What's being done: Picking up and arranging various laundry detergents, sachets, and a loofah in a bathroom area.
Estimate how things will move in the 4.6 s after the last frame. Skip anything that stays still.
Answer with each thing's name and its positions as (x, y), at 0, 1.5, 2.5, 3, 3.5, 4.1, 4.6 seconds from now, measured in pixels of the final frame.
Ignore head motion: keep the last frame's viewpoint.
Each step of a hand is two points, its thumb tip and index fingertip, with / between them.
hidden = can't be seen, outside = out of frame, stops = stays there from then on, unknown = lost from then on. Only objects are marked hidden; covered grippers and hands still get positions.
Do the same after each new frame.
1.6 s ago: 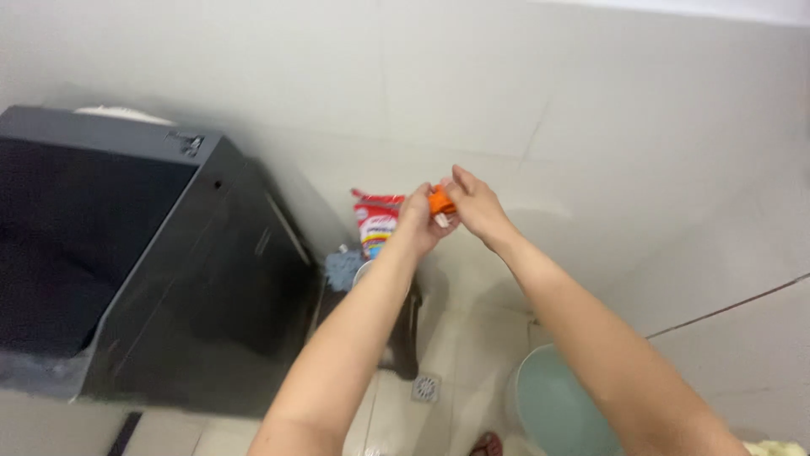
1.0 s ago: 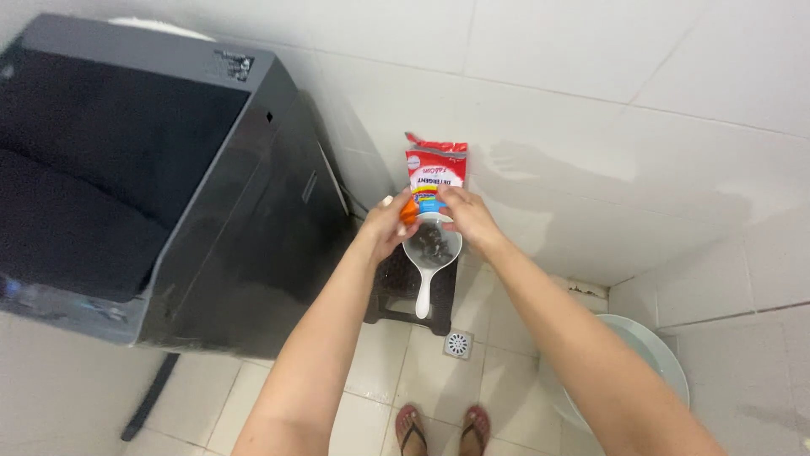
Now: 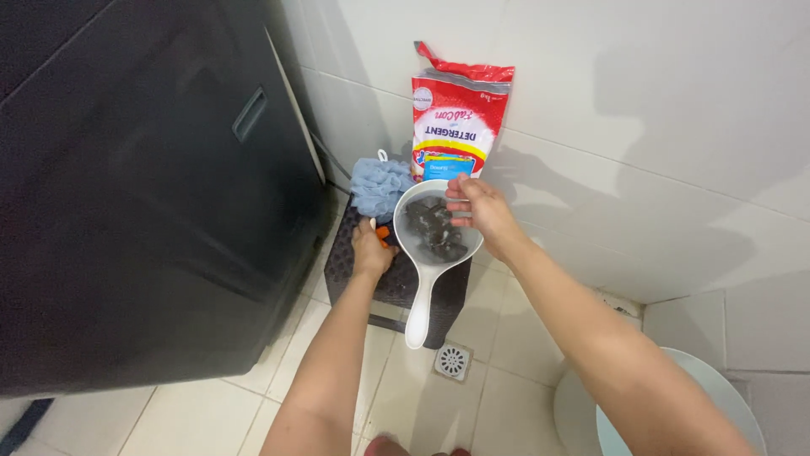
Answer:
small dark-orange and cream soap pieces: (381, 232) (386, 272) stops
left hand: (398, 251)/(368, 218) (397, 110)/(348, 21) unknown
right hand: (463, 175)/(449, 186) (738, 2)/(664, 56) unknown

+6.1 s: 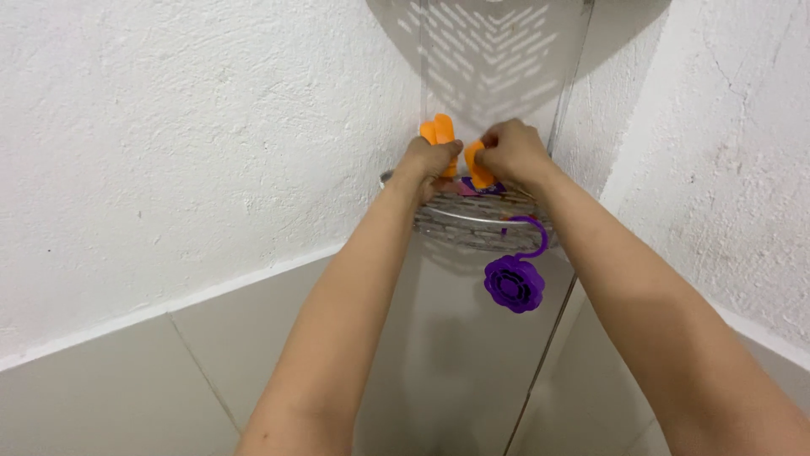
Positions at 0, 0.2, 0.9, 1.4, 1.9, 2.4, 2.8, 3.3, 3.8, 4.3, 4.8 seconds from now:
bunch of flat light-orange soap slivers: (440, 139) (438, 149) (410, 139) (325, 257) (53, 455) outside outside outside outside outside outside
pink and purple sachet: (478, 187) (478, 187) (485, 184) (402, 200) (254, 343) outside outside outside outside outside outside
left hand: (461, 141)/(447, 147) (455, 143)/(450, 148) (427, 130)/(424, 133) (341, 240)/(335, 240) (108, 404)/(107, 392) outside outside outside outside outside outside
right hand: (479, 158)/(486, 148) (470, 141)/(467, 136) (498, 188)/(497, 183) (400, 190)/(410, 192) (265, 324)/(260, 319) outside outside outside outside outside outside

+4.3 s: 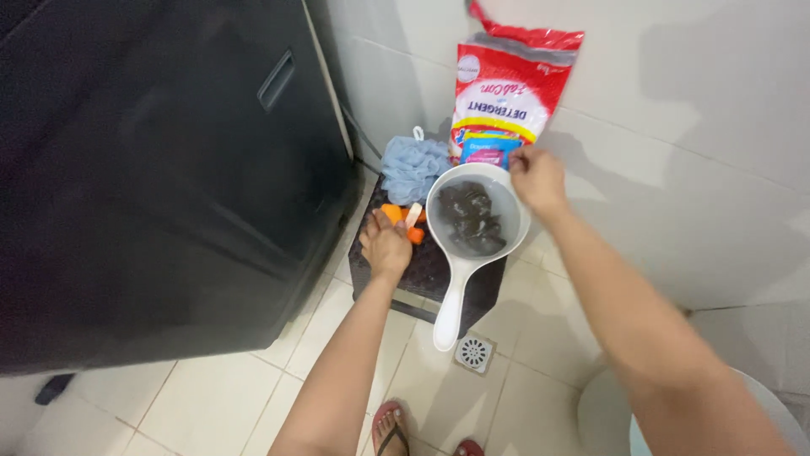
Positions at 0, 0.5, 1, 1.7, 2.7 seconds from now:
dark wet scrubbing cloth: (472, 217) (467, 209) (491, 131) (525, 21) hidden
left hand: (402, 222)/(375, 209) (411, 189)/(392, 161) (423, 137)/(431, 169) (450, 27)/(485, 69) outside
right hand: (515, 160)/(513, 157) (478, 211)/(466, 205) (488, 118)/(476, 105) (517, 26)/(523, 0) unknown

